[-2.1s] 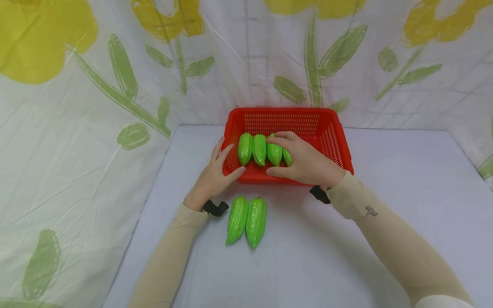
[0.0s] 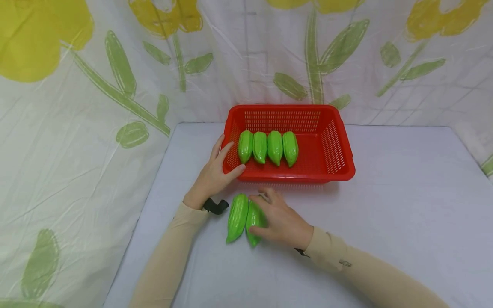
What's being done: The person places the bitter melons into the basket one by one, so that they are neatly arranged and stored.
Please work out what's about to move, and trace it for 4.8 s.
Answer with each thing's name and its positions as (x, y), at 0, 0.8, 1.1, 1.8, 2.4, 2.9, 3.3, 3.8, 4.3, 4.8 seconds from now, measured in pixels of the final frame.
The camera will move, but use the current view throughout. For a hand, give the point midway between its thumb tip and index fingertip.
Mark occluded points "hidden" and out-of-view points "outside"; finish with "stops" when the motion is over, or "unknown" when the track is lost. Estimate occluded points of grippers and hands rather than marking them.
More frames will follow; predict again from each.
green bitter melon: (255, 220) (256, 220) (257, 219) (270, 210) (289, 175) (301, 153) (305, 149) (308, 142) (307, 145) (307, 147)
right hand: (247, 215) (245, 218) (246, 217) (258, 212) (278, 174) (289, 151) (294, 144) (297, 138) (297, 142) (296, 146)

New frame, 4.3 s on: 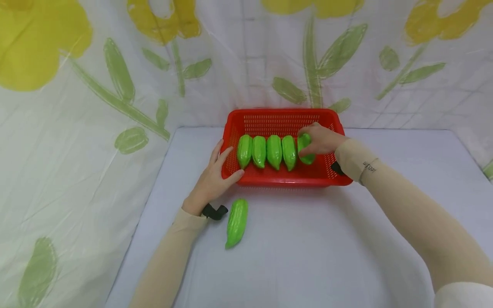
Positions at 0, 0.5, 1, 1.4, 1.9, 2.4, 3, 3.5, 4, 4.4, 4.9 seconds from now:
right hand: (296, 146) (295, 150) (295, 153) (293, 150) (293, 149) (295, 145) (295, 136) (290, 136) (284, 144) (276, 160) (261, 185)

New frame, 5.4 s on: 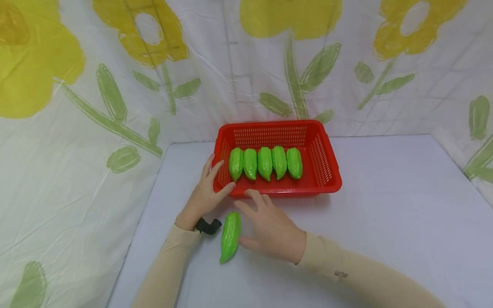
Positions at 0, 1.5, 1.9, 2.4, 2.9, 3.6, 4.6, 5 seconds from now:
green bitter melon: (230, 237) (229, 235) (233, 234) (235, 231) (239, 226) (250, 205) (277, 174) (287, 163)
right hand: (234, 222) (220, 233) (222, 233) (225, 231) (227, 226) (238, 201) (265, 169) (275, 160)

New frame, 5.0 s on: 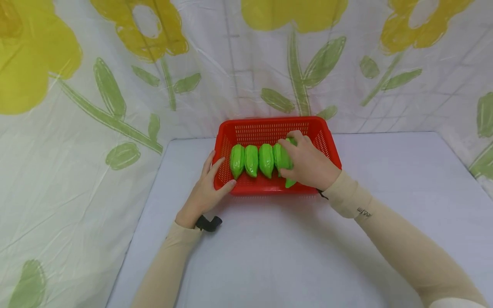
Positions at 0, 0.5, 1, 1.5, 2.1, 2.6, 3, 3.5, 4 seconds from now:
green bitter melon: (289, 161) (302, 149) (309, 148) (313, 147) (314, 156) (311, 160) stops
right hand: (277, 158) (291, 147) (298, 142) (300, 142) (299, 150) (299, 151) (299, 154) (298, 157) (297, 153)

